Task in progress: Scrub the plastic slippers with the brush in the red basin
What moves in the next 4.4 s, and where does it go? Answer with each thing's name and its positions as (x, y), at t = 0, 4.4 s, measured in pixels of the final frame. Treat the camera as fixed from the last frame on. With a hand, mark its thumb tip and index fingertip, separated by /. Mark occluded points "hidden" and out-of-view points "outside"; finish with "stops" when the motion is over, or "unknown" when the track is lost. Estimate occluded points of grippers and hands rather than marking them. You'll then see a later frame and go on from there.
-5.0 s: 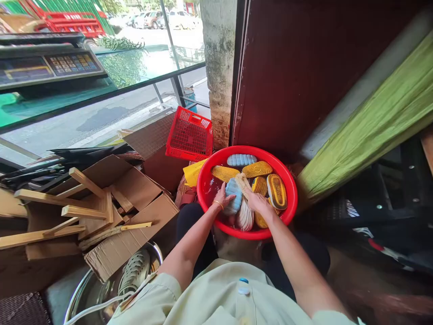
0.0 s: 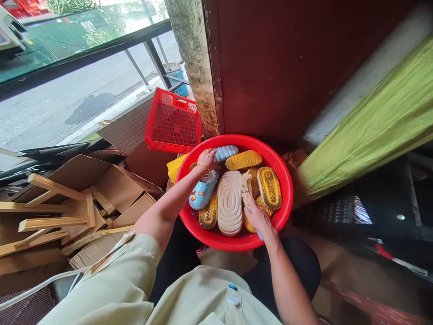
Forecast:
scrub brush with blue handle: (248, 194) (239, 187)
light blue child's slipper: (225, 153) (225, 175)
left hand: (218, 163)/(216, 154) (217, 171)/(223, 172)
right hand: (247, 210)/(249, 195) (236, 202)/(239, 187)

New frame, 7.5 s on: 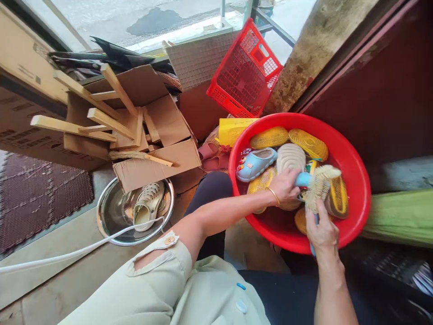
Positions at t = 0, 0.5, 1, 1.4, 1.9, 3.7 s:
scrub brush with blue handle: (319, 191) (331, 190) (297, 186) (299, 180) (314, 192) (321, 227)
light blue child's slipper: (304, 181) (307, 176) (302, 169) (286, 178) (295, 174) (301, 193)
left hand: (298, 189)/(302, 172) (293, 183)/(303, 167) (279, 181)/(285, 161) (283, 182)/(285, 167) (288, 180)/(285, 162) (288, 201)/(311, 187)
right hand: (308, 210)/(318, 200) (316, 214)/(323, 199) (302, 210)/(305, 193) (304, 206)/(307, 191) (309, 206)/(313, 193) (307, 224)/(305, 219)

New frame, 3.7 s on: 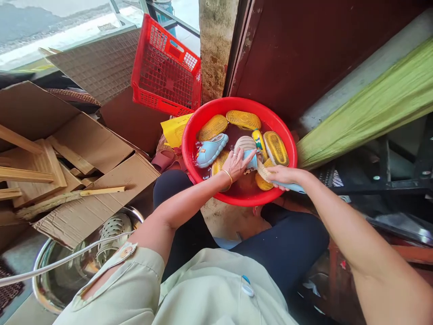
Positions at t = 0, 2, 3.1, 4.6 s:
scrub brush with blue handle: (271, 177) (255, 156) hidden (252, 163)
light blue child's slipper: (250, 159) (238, 141) (244, 143) (239, 132)
cream plastic clog: (245, 147) (245, 147) (245, 147) (255, 155)
left hand: (244, 169)/(254, 151) (230, 150)/(229, 141) (235, 149)/(235, 136) (245, 174)/(232, 151)
right hand: (261, 179)/(260, 177) (254, 165)/(254, 154) unknown

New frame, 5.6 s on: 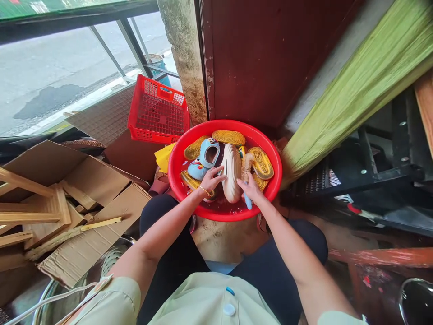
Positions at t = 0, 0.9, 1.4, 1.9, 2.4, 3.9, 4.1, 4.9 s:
scrub brush with blue handle: (246, 172) (242, 167) (238, 171) (259, 144) (245, 156) (225, 174) (258, 159) (219, 170)
cream plastic clog: (231, 172) (224, 173) (226, 177) (228, 145) (227, 167) (233, 169) (228, 171) (234, 164)
left hand: (226, 177)/(225, 168) (226, 179)/(222, 176) (227, 160)/(232, 168) (236, 165)/(235, 156) (238, 182)/(240, 174) (233, 190)/(238, 179) (236, 187)/(238, 180) (232, 177)/(235, 176)
right hand: (238, 180)/(245, 172) (236, 181)/(240, 170) (243, 186)/(238, 173) (254, 164)/(260, 150) (252, 176)/(250, 161) (241, 189)/(234, 175) (260, 175)/(260, 164) (239, 187)/(230, 174)

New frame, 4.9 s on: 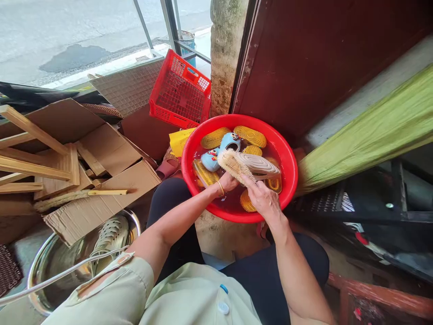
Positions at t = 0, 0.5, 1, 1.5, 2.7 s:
scrub brush with blue handle: (235, 168) (272, 167) (277, 175) (264, 170) (287, 160)
cream plastic clog: (253, 165) (242, 166) (242, 167) (242, 167) (255, 155)
left hand: (246, 178)/(249, 177) (243, 168)/(245, 170) (238, 182)/(238, 180) (239, 182)/(239, 179) (232, 152)/(242, 155)
right hand: (252, 190)/(245, 175) (270, 189)/(271, 174) (280, 191)/(279, 178) (267, 188)/(264, 174) (277, 176)/(289, 165)

